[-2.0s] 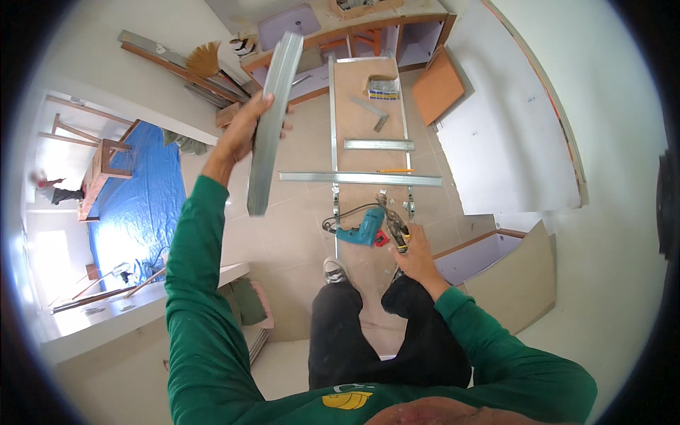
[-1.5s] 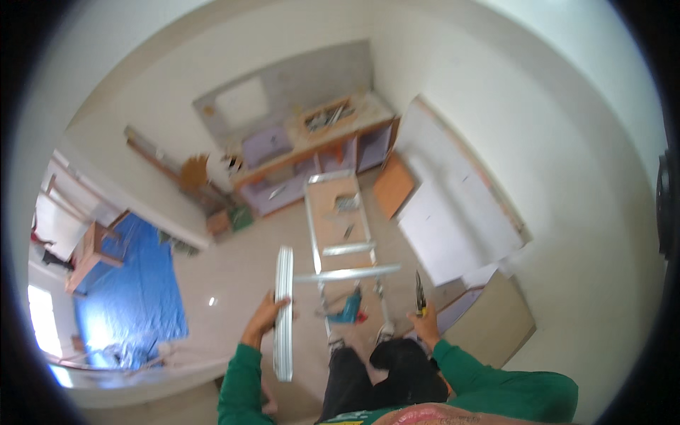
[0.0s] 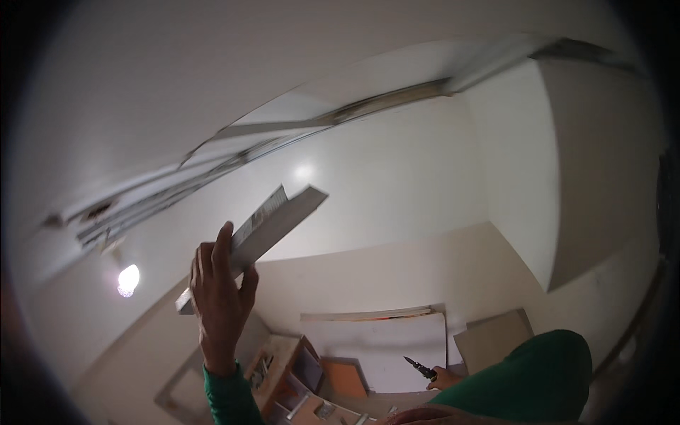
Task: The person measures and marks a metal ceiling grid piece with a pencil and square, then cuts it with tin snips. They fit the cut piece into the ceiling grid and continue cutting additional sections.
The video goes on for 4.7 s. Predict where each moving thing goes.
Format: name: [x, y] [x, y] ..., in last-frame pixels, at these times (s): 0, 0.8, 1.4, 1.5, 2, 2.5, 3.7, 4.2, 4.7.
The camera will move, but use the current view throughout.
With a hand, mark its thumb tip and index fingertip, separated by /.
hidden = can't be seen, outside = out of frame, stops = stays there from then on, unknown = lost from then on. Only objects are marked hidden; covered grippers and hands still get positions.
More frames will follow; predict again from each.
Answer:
medium-length metal channel: [246, 244] [411, 83] [385, 75] [389, 79] [378, 75] [344, 80] [407, 44] [377, 53] [333, 45]
yellow and black tin snips: [425, 371] [524, 138] [509, 77] [513, 78] [514, 70] [520, 69] [516, 67] [524, 64] [487, 73]
left hand: [250, 265]/[227, 220] [383, 113]/[389, 53] [351, 125]/[295, 94] [327, 148]/[258, 145] [255, 144]/[257, 131] [280, 127]/[294, 112] [262, 119]/[258, 113] [271, 109]/[267, 102] [208, 175]/[209, 164]
right hand: [427, 388]/[434, 376] [486, 138]/[492, 130] [454, 67]/[456, 53] [458, 68]/[460, 58] [432, 68]/[436, 48] [476, 52]/[468, 57] [487, 44]/[469, 35] [504, 45]/[491, 36] [480, 64]/[480, 39]

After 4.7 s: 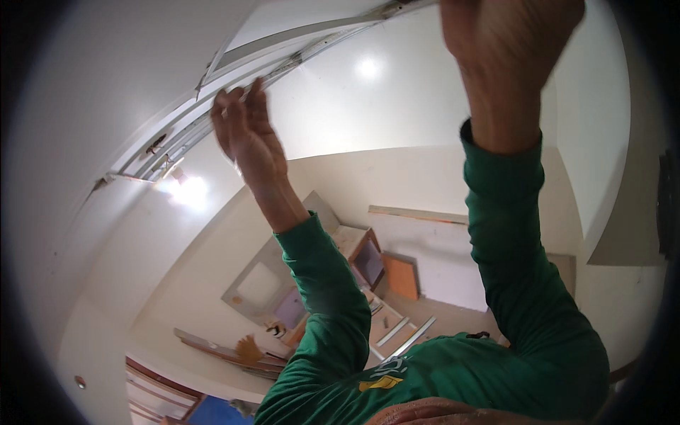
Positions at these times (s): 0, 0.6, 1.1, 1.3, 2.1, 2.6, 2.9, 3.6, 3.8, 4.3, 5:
medium-length metal channel: outside outside [157, 5] [147, 7] outside outside [160, 8] [183, 10] [180, 44] hidden hidden
yellow and black tin snips: outside outside outside outside outside outside outside outside [506, 115] [450, 275] [472, 310]
left hand: [228, 95]/[231, 83] [187, 111]/[172, 75] [197, 95]/[168, 77] [192, 104]/[169, 77] [206, 83]/[168, 73] [203, 94]/[171, 77] [178, 110]/[162, 87] [182, 99]/[162, 83] [181, 112]/[163, 82] [414, 360]/[426, 343] [452, 348]/[458, 348]

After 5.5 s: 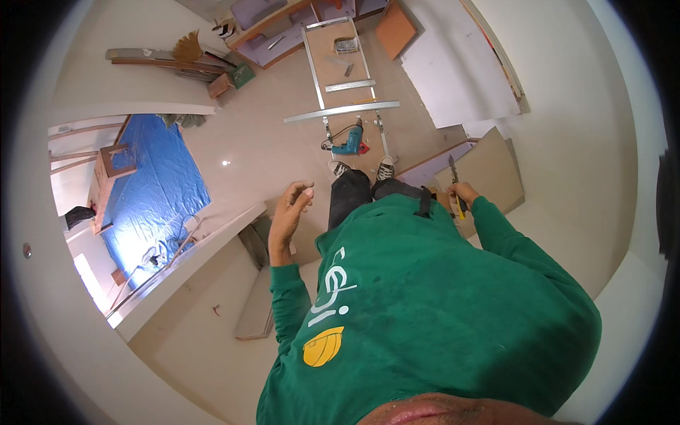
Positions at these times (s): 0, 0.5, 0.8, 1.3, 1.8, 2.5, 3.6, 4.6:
yellow and black tin snips: [456, 188] [447, 176] [435, 163] [442, 196] [439, 190] [436, 183] [327, 69] [327, 69]
long metal channel: [341, 110] [341, 110] [341, 110] [341, 110] [342, 110] [350, 114] [314, 185] [289, 191]
yellow pencil: [364, 102] [364, 102] [364, 102] [364, 102] [364, 102] [364, 102] [362, 106] [415, 118]
left hand: [311, 194]/[314, 191] [312, 207]/[306, 201] [301, 184]/[296, 179] [329, 162]/[322, 154] [340, 116]/[340, 104] [323, 145]/[320, 136] [330, 207]/[323, 216] [298, 229]/[297, 237]
right hand: [447, 188]/[449, 191] [444, 181]/[447, 185] [438, 172]/[438, 177] [442, 210]/[446, 207] [442, 230]/[443, 237] [433, 198]/[439, 193] [365, 105]/[363, 101] [408, 124]/[413, 125]

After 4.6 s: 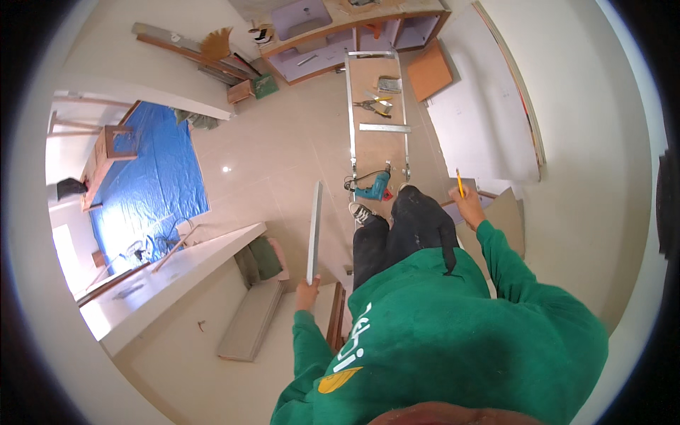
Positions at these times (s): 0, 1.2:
long metal channel: [314, 234] [275, 182]
left hand: [319, 275]/[314, 281] [311, 233]/[308, 237]

